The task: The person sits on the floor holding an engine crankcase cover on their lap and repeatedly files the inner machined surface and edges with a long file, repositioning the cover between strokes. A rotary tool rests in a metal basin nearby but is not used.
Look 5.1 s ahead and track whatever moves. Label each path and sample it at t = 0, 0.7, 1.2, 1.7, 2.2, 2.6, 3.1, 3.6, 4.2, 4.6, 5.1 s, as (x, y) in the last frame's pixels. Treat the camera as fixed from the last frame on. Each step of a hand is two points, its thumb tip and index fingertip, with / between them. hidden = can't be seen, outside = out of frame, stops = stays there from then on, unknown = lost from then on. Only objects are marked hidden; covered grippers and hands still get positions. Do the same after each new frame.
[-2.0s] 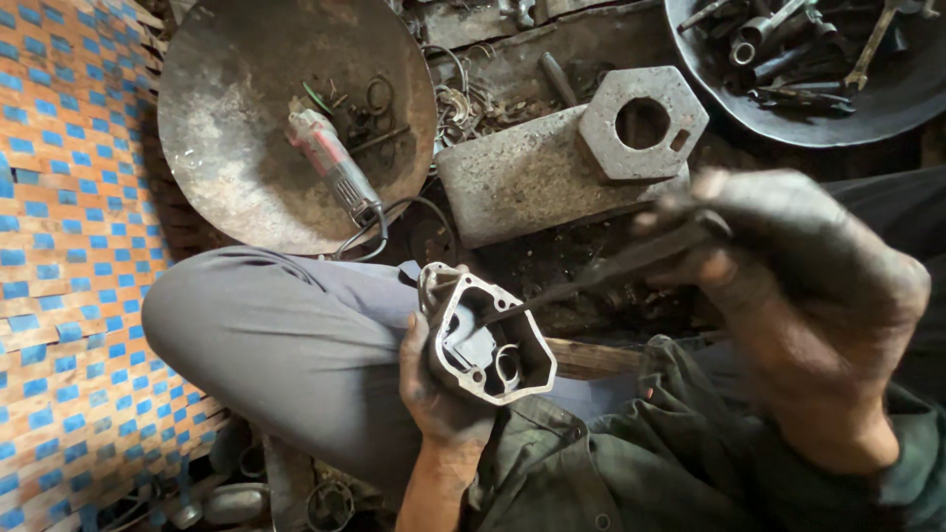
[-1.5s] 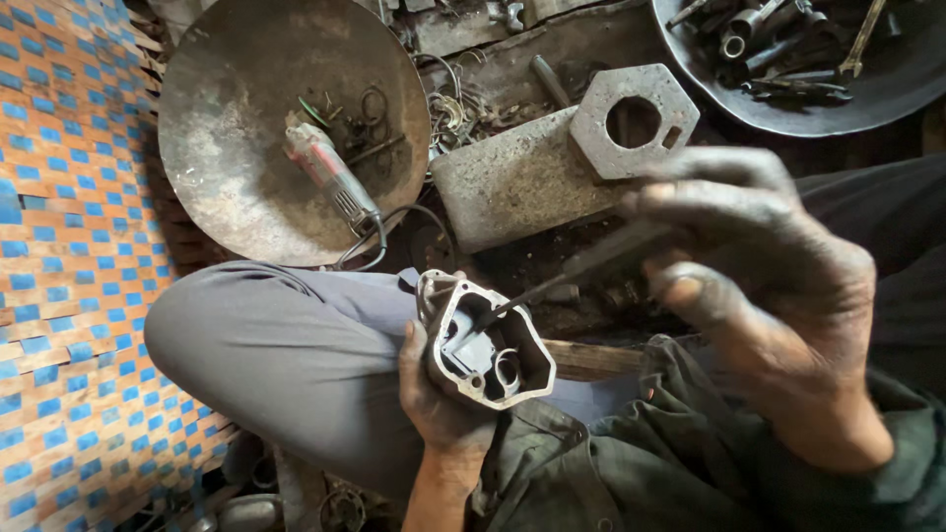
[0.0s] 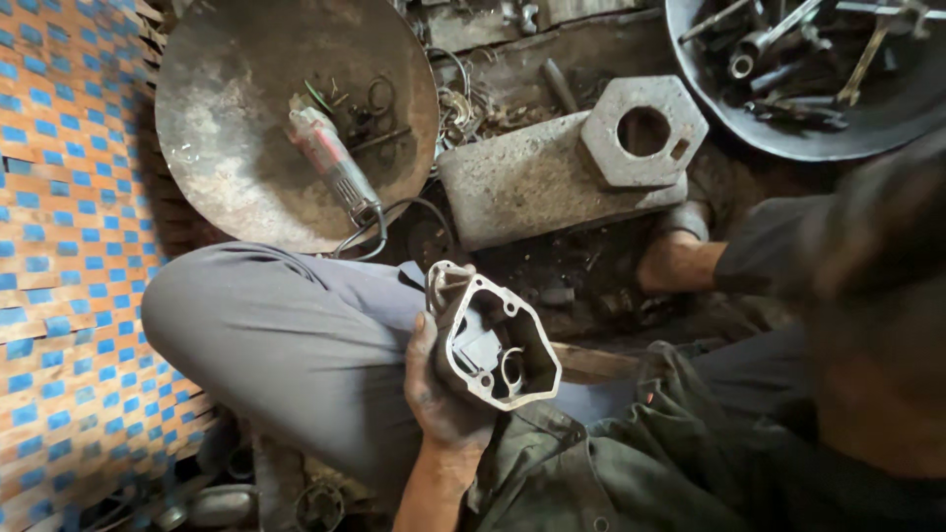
aluminium engine crankcase cover: (492, 338) (478, 330) (467, 331) (469, 330) (469, 336) (465, 334) (498, 327) (486, 336) (502, 337) stops
long thin metal file with dark handle: hidden (696, 283) (629, 299) (627, 296) (622, 315) (621, 318) hidden hidden hidden (672, 312) (621, 308)
left hand: (418, 322)/(464, 281) (407, 323)/(453, 287) (412, 317)/(455, 283) (420, 313)/(466, 283) (419, 317)/(464, 291) (419, 319)/(466, 292) (432, 307)/(480, 284) (408, 328)/(455, 280) (429, 320)/(471, 272) (426, 317)/(474, 273) (421, 323)/(481, 288)
right hand: (815, 205)/(773, 180) (502, 326)/(496, 311) (505, 343)/(489, 322) (508, 340)/(487, 319) (510, 347)/(493, 327) (511, 350)/(496, 330) (410, 146)/(386, 51) (698, 286)/(669, 280) (850, 457)/(810, 398) (726, 350)/(707, 292) (673, 338)/(642, 289)

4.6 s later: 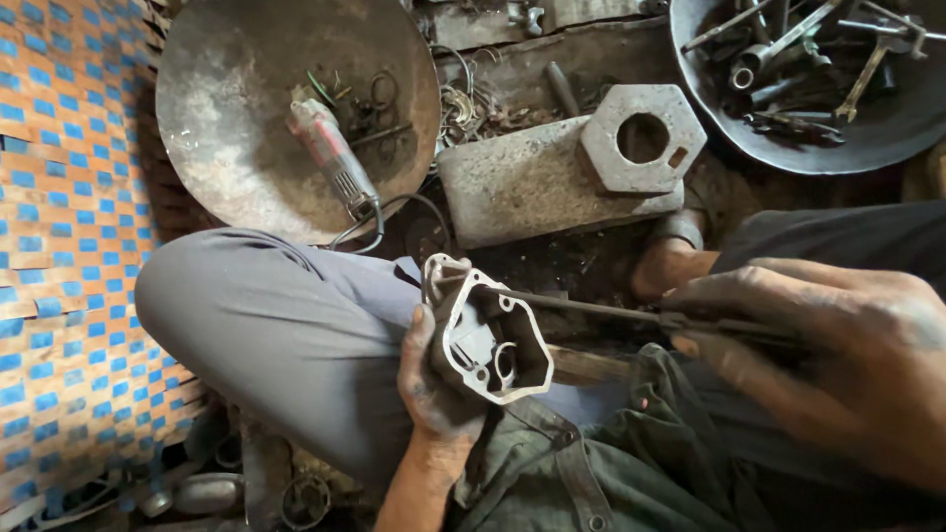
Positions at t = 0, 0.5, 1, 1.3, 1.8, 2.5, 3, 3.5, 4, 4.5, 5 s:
aluminium engine crankcase cover: (489, 334) (483, 337) (483, 339) (486, 339) (486, 340) (489, 348) (490, 349) (493, 347) stops
long thin metal file with dark handle: (650, 318) (601, 312) (610, 319) (617, 323) (612, 322) (612, 350) (618, 348) (624, 344) (621, 352) (623, 351) (625, 338)
left hand: (415, 312)/(464, 271) (410, 318)/(470, 287) (411, 322)/(459, 278) (413, 318)/(466, 278) (414, 321)/(466, 282) (417, 325)/(472, 278) (420, 322)/(456, 273) (422, 324)/(459, 273) (422, 324)/(461, 273) (420, 326)/(461, 276) (434, 334)/(470, 274)
right hand: (699, 355)/(684, 299) (649, 343)/(622, 295) (653, 347)/(632, 310) (662, 357)/(637, 311) (653, 357)/(631, 310) (637, 383)/(609, 343) (643, 385)/(616, 340) (646, 380)/(618, 336) (648, 383)/(622, 341) (650, 383)/(621, 343) (638, 354)/(616, 329)

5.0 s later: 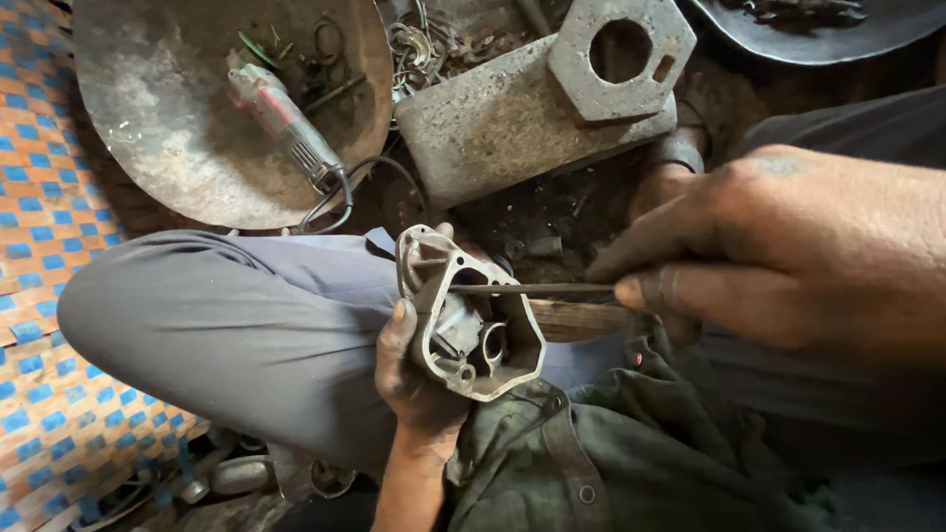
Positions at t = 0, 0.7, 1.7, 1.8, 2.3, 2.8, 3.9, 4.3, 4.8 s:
aluminium engine crankcase cover: (471, 318) (479, 309) (479, 355) (481, 348) (478, 316) (478, 311) (480, 309) (479, 306) (482, 321)
long thin metal file with dark handle: (603, 288) (566, 235) (663, 319) (666, 320) (670, 331) (662, 338) (670, 325) (671, 331) (636, 333)
left hand: (395, 309)/(434, 234) (405, 275)/(453, 251) (420, 290)/(495, 293) (423, 284)/(491, 287) (430, 248)/(497, 253) (431, 242)/(493, 252) (433, 236)/(493, 245) (434, 233)/(491, 243) (455, 253)/(493, 255)
right hand: (617, 307)/(595, 278) (585, 228)/(618, 235) (699, 342)/(654, 316) (701, 344)/(658, 318) (702, 349)/(664, 334) (701, 349)/(660, 339) (708, 342)/(664, 333) (719, 344)/(677, 327) (696, 359)/(637, 339)

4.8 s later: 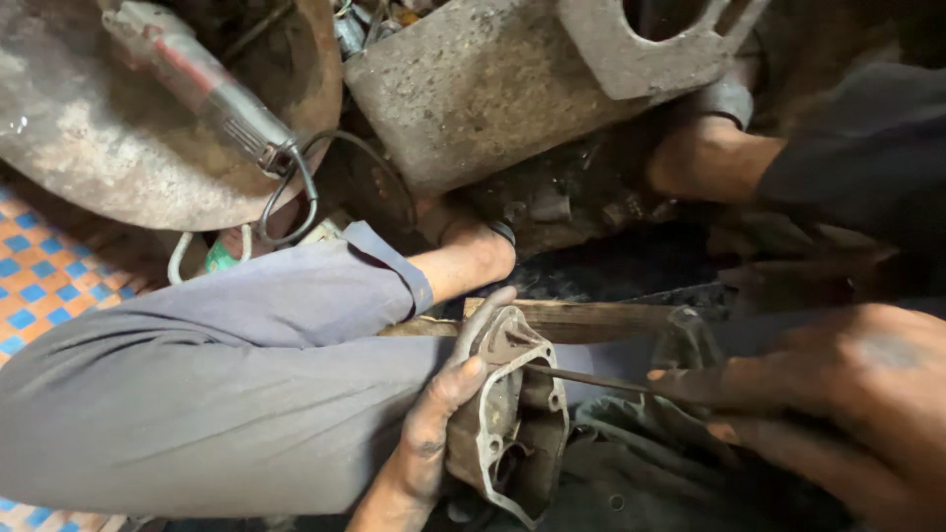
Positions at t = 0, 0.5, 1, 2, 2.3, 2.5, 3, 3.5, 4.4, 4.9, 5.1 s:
long thin metal file with dark handle: (673, 396) (633, 387) (628, 389) (616, 370) (677, 376) (678, 373) (673, 387) (674, 392) (683, 387) stops
left hand: (472, 362)/(509, 300) (479, 358)/(517, 309) (459, 358)/(512, 338) (430, 361)/(492, 309) (429, 359)/(492, 304) (435, 359)/(495, 306) (439, 361)/(504, 324) (443, 363)/(494, 308) (444, 366)/(497, 306) (447, 367)/(499, 316) (443, 367)/(496, 306)
right hand: (740, 444)/(673, 399) (727, 445)/(658, 400) (740, 457)/(649, 402) (725, 425)/(646, 356) (739, 422)/(684, 369) (736, 425)/(684, 370) (731, 434)/(680, 383) (728, 436)/(680, 392) (740, 443)/(681, 385) (745, 432)/(684, 386) (738, 432)/(686, 388)

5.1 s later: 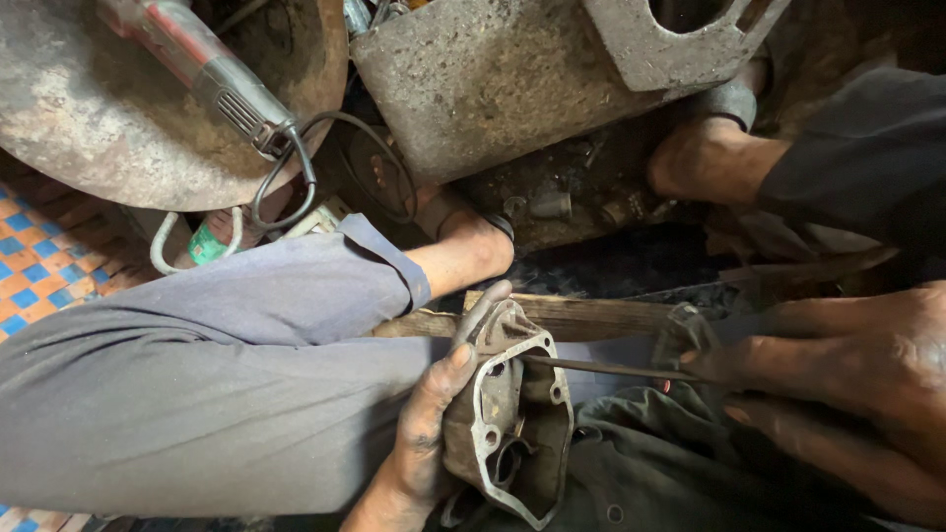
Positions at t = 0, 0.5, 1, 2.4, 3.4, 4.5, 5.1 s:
aluminium engine crankcase cover: (510, 415) (511, 414) (514, 415) (515, 416) (520, 416) (518, 435) (521, 424)
left hand: (458, 349)/(506, 292) (462, 349)/(507, 291) (469, 348)/(512, 291) (473, 345)/(512, 291) (481, 349)/(513, 294) (461, 332)/(535, 314) (462, 325)/(527, 302)
right hand: (749, 423)/(694, 380) (758, 422)/(703, 379) (756, 416)/(698, 375) (759, 421)/(706, 368) (747, 437)/(689, 377) (771, 413)/(712, 365) (766, 424)/(710, 377)

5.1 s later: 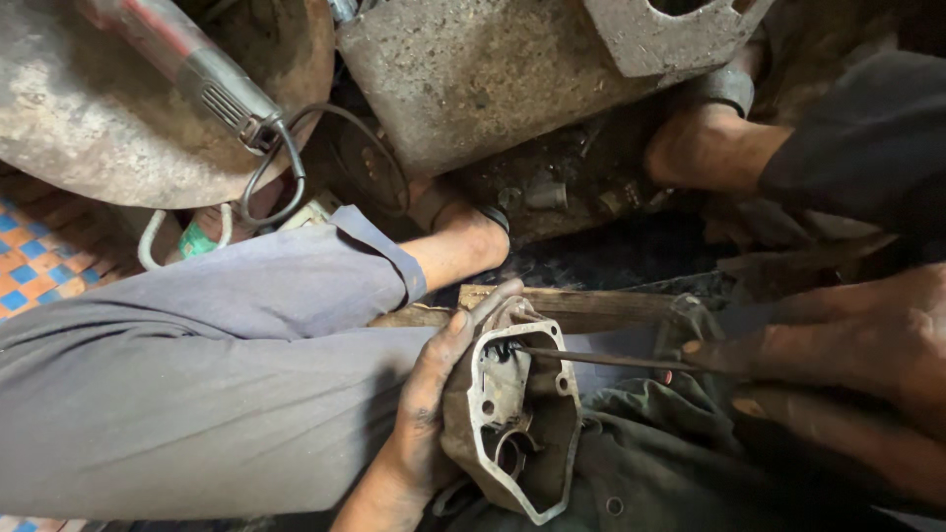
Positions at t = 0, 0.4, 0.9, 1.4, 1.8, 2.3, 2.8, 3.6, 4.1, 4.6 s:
long thin metal file with dark handle: (695, 366) (698, 363) (699, 366) (704, 366) (703, 365) (700, 364) (703, 367) (711, 374) stops
left hand: (455, 314)/(521, 290) (460, 314)/(524, 286) (454, 316)/(521, 288) (458, 317)/(522, 288) (456, 321)/(520, 289) (457, 330)/(517, 285) (467, 330)/(519, 285) (480, 333)/(523, 282) stops
right hand: (762, 408)/(706, 362) (763, 405)/(710, 363) (757, 406)/(704, 361) (769, 406)/(715, 364) (765, 410)/(713, 365) (766, 411)/(712, 361) (767, 410)/(719, 370) (764, 418)/(713, 370) (751, 428)/(703, 382) (753, 430)/(703, 386)

